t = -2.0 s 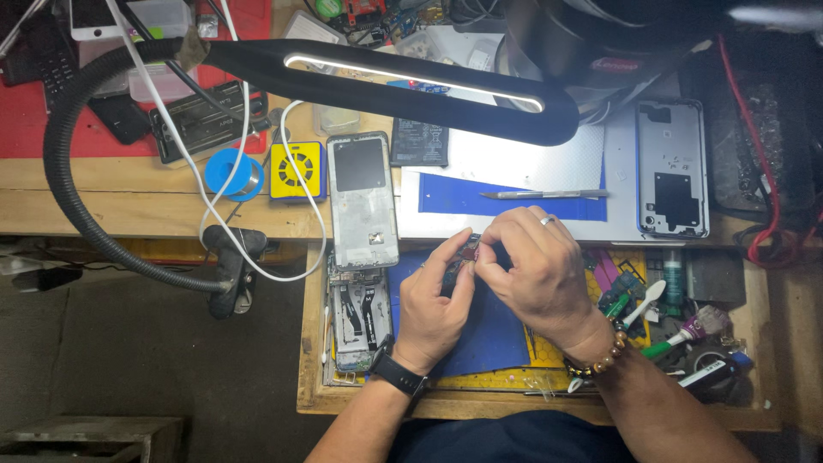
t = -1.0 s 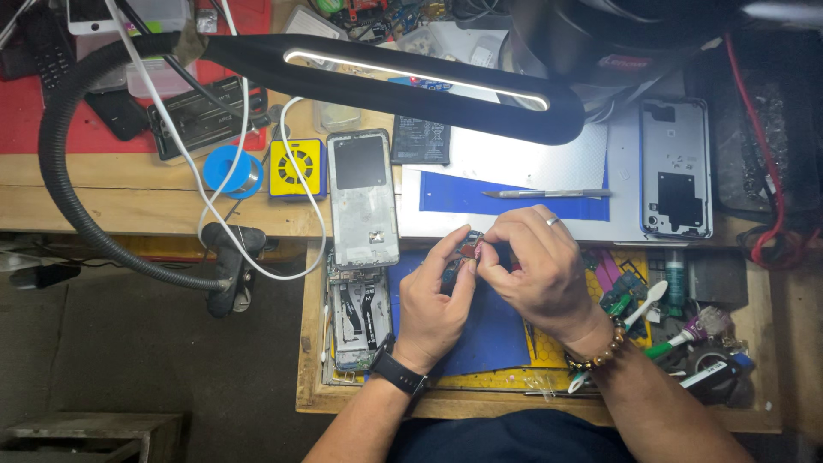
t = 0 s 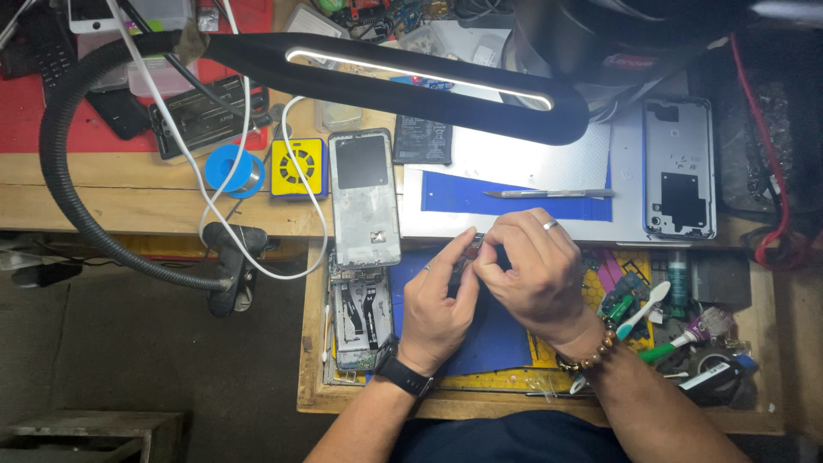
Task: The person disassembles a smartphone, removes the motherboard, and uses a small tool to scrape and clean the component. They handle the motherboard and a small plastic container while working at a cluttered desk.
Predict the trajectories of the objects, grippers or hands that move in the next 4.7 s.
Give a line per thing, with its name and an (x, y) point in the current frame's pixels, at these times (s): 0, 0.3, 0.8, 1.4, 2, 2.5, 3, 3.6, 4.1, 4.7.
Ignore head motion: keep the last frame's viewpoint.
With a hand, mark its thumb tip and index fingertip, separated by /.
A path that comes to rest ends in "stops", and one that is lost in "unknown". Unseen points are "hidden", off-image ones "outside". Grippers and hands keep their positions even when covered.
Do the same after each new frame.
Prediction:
small blue phone motherboard: (468, 255) (468, 254) (468, 254) (468, 252) (473, 251) (475, 246) (485, 258) (478, 254) (482, 256) (487, 260)
small copper foil piece: hidden hidden hidden hidden (488, 249) (498, 258) (509, 271) (506, 306) stops
left hand: (473, 266)/(470, 230) (473, 266)/(469, 229) (474, 265)/(470, 227) (476, 263)/(471, 223) (478, 261)/(472, 221) (479, 260)/(475, 218) (479, 274)/(484, 231) (482, 269)/(477, 224) (484, 273)/(482, 233) (486, 274)/(487, 235)
right hand: (489, 241)/(494, 243) (490, 241)/(496, 243) (490, 242)/(497, 242) (489, 243)/(498, 241) (496, 260)/(503, 253) (514, 267)/(519, 260) (536, 268)/(530, 265) (528, 307)/(525, 297) (518, 259)/(508, 246) (517, 260)/(511, 251)

